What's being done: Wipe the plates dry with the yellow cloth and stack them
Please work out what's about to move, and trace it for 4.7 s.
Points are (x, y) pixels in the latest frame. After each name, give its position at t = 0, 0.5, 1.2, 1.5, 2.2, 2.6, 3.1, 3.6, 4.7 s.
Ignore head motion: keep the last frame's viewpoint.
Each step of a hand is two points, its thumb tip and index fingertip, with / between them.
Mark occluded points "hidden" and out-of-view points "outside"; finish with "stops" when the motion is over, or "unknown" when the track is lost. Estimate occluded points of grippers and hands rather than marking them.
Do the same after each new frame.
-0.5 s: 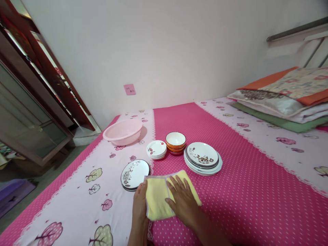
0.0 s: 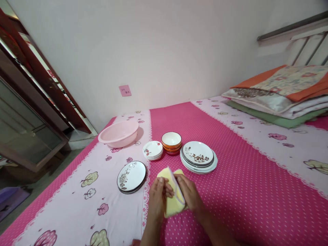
yellow cloth: (173, 192) (177, 189) (174, 194) (173, 193) (173, 193) (173, 192) (175, 195) (179, 192) (163, 183)
white floral plate with dark rim: (132, 176) (132, 176) (132, 176) (132, 176) (128, 180) (123, 170) (154, 169) (154, 172) (156, 174)
left hand: (164, 177)/(168, 181) (179, 192)/(179, 177) (152, 184)/(152, 180) (119, 184)/(115, 187) (114, 183)/(113, 186) (116, 177)/(116, 177) (150, 175)/(149, 166) (142, 174)/(145, 167) (143, 175)/(154, 168)
right hand: (178, 178)/(171, 176) (182, 177)/(178, 168) (174, 183)/(175, 179) (174, 183)/(175, 175) (174, 183)/(173, 176) (174, 183)/(174, 177) (179, 181)/(178, 169) (178, 199)/(167, 186) (172, 196)/(159, 185)

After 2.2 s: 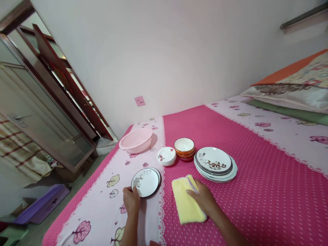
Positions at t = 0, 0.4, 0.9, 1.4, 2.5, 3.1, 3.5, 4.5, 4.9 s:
yellow cloth: (188, 200) (188, 199) (190, 201) (194, 199) (177, 188) (187, 175) (184, 194) (175, 193) (177, 189)
white floral plate with dark rim: (145, 182) (141, 173) (168, 174) (168, 177) (171, 179) (187, 187) (172, 181) (173, 180) (170, 182)
left hand: (133, 185)/(133, 187) (135, 179)/(134, 179) (164, 179)/(164, 170) (157, 178)/(160, 171) (157, 178)/(167, 173) (168, 177)/(180, 170) (157, 179)/(169, 172) (160, 177)/(173, 172) (157, 176)/(167, 172)
right hand: (189, 190)/(188, 182) (189, 189)/(189, 184) (193, 187)/(192, 175) (194, 207)/(181, 191) (186, 201)/(173, 189) (188, 186)/(179, 172) (187, 203)/(174, 192) (174, 208)/(164, 193) (177, 197)/(170, 187)

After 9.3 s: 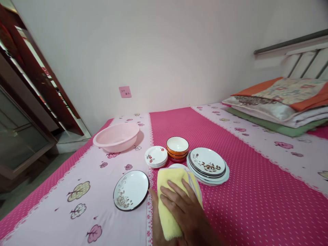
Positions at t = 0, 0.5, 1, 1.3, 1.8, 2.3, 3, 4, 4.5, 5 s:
yellow cloth: (177, 200) (193, 173) (171, 203) (171, 211) (178, 206) (189, 182) (168, 215) (202, 190) (206, 210) (168, 212)
white floral plate with dark rim: (179, 190) (180, 192) (157, 187) (164, 189) (180, 195) (173, 194) (153, 186) (168, 189) (179, 189) (161, 193)
left hand: (154, 188)/(174, 178) (158, 186)/(172, 176) (134, 190)/(149, 177) (144, 185)/(164, 175) (157, 190)/(169, 178) (158, 188)/(165, 176) (136, 189)/(153, 179) (142, 188)/(153, 175) (160, 183)/(158, 175) (146, 189)/(163, 181)
right hand: (168, 219)/(161, 198) (189, 187)/(186, 166) (165, 233)/(158, 200) (157, 228)/(151, 219) (169, 226)/(160, 202) (184, 197)/(182, 175) (165, 245)/(153, 225) (198, 175)/(195, 170) (188, 192)/(186, 180) (173, 239)/(155, 224)

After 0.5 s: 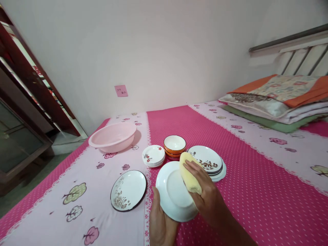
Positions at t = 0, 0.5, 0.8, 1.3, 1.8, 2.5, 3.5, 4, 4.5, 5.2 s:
yellow cloth: (191, 172) (169, 202) (168, 210) (176, 205) (186, 181) (165, 215) (199, 188) (203, 208) (165, 212) (185, 186)
white floral plate with dark rim: (178, 191) (154, 187) (161, 189) (177, 194) (170, 193) (150, 185) (166, 188) (177, 188) (159, 193) (162, 192)
left hand: (156, 186)/(169, 175) (131, 190)/(146, 177) (141, 186)/(161, 174) (154, 190)/(167, 177) (156, 188)/(162, 175) (133, 190)/(150, 179) (139, 188)/(150, 174) (157, 183)/(155, 174) (143, 189)/(160, 181) (149, 192)/(153, 181)
right hand: (187, 186)/(184, 165) (162, 233)/(156, 200) (155, 228)/(149, 219) (167, 226)/(157, 202) (182, 196)/(179, 174) (163, 245)/(150, 226) (196, 173)/(192, 169) (185, 191)/(184, 179) (171, 239)/(152, 225) (189, 202)/(173, 188)

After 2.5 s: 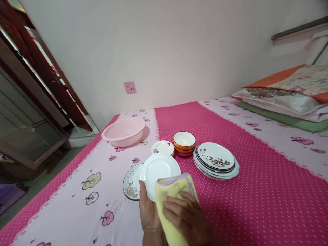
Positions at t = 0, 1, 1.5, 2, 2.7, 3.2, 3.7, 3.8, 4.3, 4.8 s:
yellow cloth: (176, 205) (210, 183) (215, 202) (176, 203) (195, 181) (175, 206) (197, 183) (193, 203) (224, 179) (222, 191)
white floral plate with dark rim: (160, 178) (175, 181) (187, 181) (169, 185) (172, 184) (183, 186) (170, 185) (168, 185) (170, 184) (198, 215)
left hand: (144, 181)/(160, 171) (150, 179)/(160, 167) (168, 175)/(165, 168) (154, 180)/(170, 174) (160, 184)/(163, 173) (153, 188)/(173, 186) (155, 183)/(160, 173) (150, 183)/(161, 175) (158, 187)/(156, 175) (182, 201)/(187, 197)
right hand: (174, 232)/(162, 214) (207, 168)/(203, 164) (197, 184)/(194, 173) (182, 227)/(164, 213) (199, 195)/(183, 181) (170, 224)/(158, 202) (193, 195)/(180, 184) (194, 213)/(177, 200) (226, 177)/(223, 165) (212, 189)/(198, 174)

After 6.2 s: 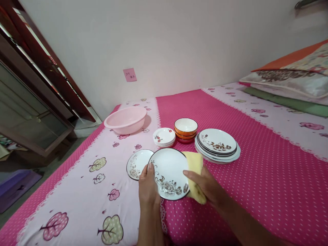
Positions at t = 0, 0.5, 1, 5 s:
yellow cloth: (195, 176) (197, 177) (187, 190) (172, 181)
white floral plate with dark rim: (170, 174) (172, 175) (167, 168) (220, 137)
left hand: (152, 162)/(154, 160) (153, 159)/(157, 160) (146, 166)/(148, 163) unknown
right hand: (181, 170)/(179, 163) (184, 170)/(182, 164) (178, 175)/(174, 165) (176, 171)/(169, 167)

